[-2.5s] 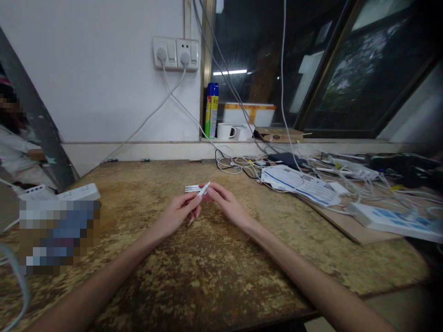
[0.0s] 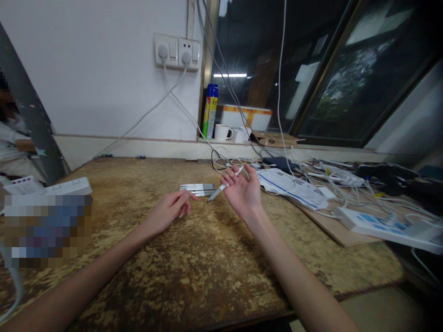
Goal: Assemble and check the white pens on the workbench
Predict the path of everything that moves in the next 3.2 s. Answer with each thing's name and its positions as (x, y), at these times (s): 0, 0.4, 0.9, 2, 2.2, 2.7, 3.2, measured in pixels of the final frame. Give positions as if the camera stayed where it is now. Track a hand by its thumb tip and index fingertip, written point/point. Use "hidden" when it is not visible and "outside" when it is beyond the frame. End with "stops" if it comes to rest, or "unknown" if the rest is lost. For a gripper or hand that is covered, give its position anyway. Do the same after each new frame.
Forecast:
white pen with grey grip: (224, 185) (222, 187) (222, 186) (203, 221) (203, 223) stops
left hand: (192, 195)/(197, 202) (193, 195)/(198, 203) (192, 191)/(197, 190) (190, 227)/(192, 221) (190, 233)/(190, 226) stops
right hand: (243, 164)/(243, 174) (241, 165)/(243, 175) (229, 167)/(229, 170) (216, 224)/(217, 222) (214, 223)/(216, 222) (216, 191)/(221, 201) (218, 187)/(221, 194)

